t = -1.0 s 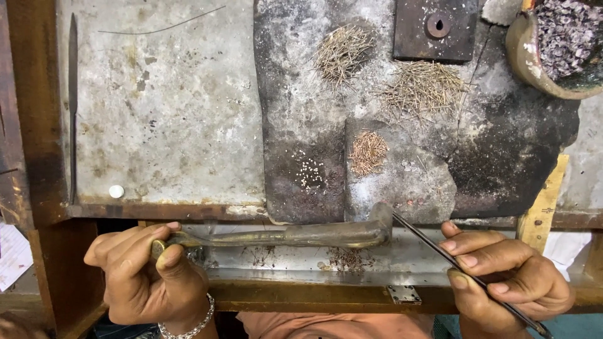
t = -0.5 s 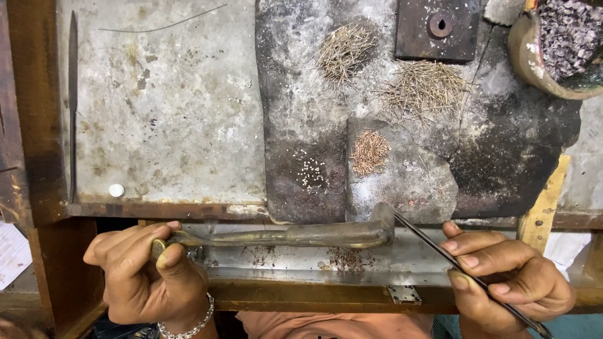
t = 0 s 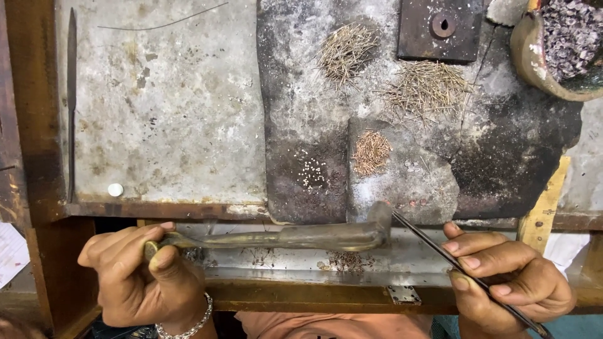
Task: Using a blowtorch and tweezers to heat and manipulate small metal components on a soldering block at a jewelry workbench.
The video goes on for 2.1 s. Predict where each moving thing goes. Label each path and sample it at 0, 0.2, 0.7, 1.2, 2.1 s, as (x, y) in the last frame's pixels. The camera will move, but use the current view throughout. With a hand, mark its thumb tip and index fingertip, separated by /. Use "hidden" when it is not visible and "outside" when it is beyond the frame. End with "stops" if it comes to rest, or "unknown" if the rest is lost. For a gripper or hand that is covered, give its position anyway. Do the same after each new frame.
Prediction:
metal blowtorch: (273, 238) (260, 239) stops
long metal tweezers: (469, 274) (467, 272) (476, 273) (482, 278) (470, 276)
left hand: (165, 251)/(159, 239) (149, 252)/(143, 238) (143, 252)/(139, 241) stops
right hand: (458, 283)/(495, 293) (458, 284)/(494, 293) (466, 285)/(505, 290) (476, 291)/(516, 293) (459, 287)/(501, 290)

